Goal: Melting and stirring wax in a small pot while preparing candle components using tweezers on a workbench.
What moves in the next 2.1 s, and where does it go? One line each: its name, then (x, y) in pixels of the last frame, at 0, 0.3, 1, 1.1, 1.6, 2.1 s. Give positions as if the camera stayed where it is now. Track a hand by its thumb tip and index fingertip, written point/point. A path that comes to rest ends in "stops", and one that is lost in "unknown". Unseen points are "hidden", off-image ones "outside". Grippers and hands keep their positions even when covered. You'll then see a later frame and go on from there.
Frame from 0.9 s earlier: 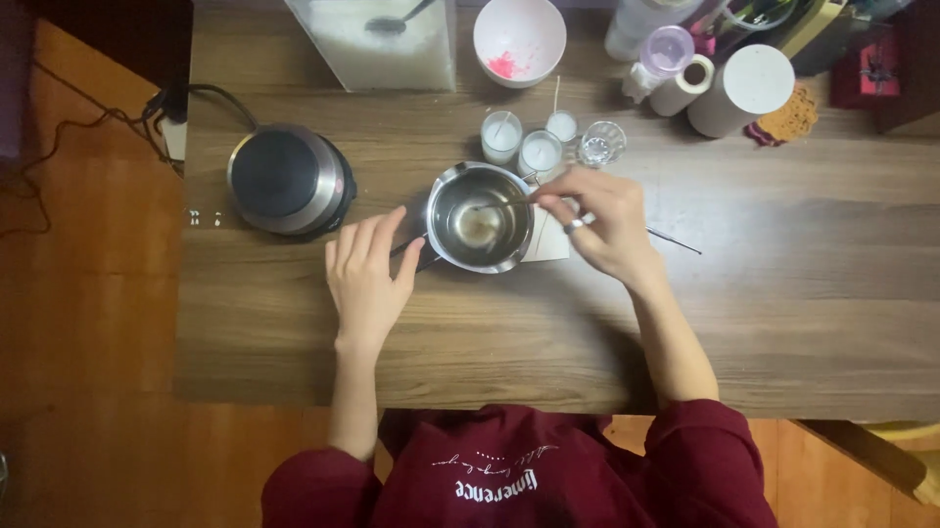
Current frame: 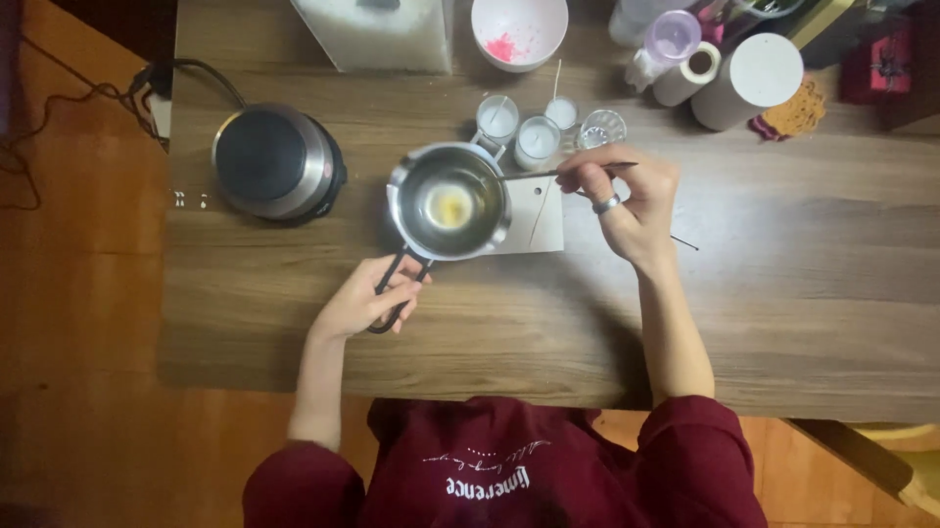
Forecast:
small steel melting pot: (448, 204) (405, 165) (418, 129) (418, 127) (422, 113) (427, 112)
metal stirring spoon: (540, 175) (510, 151) (505, 135) (504, 133) (509, 121) (512, 119)
left hand: (419, 287)/(426, 278) (408, 263)/(416, 249) (423, 226)/(434, 213) (423, 222)/(434, 209) (427, 207)/(440, 194) (428, 203)/(442, 189)
right hand: (577, 160)/(558, 171) (584, 155)/(562, 158) (576, 147)/(561, 145) (576, 146)/(560, 145) (586, 137)/(567, 136) (587, 136)/(567, 134)

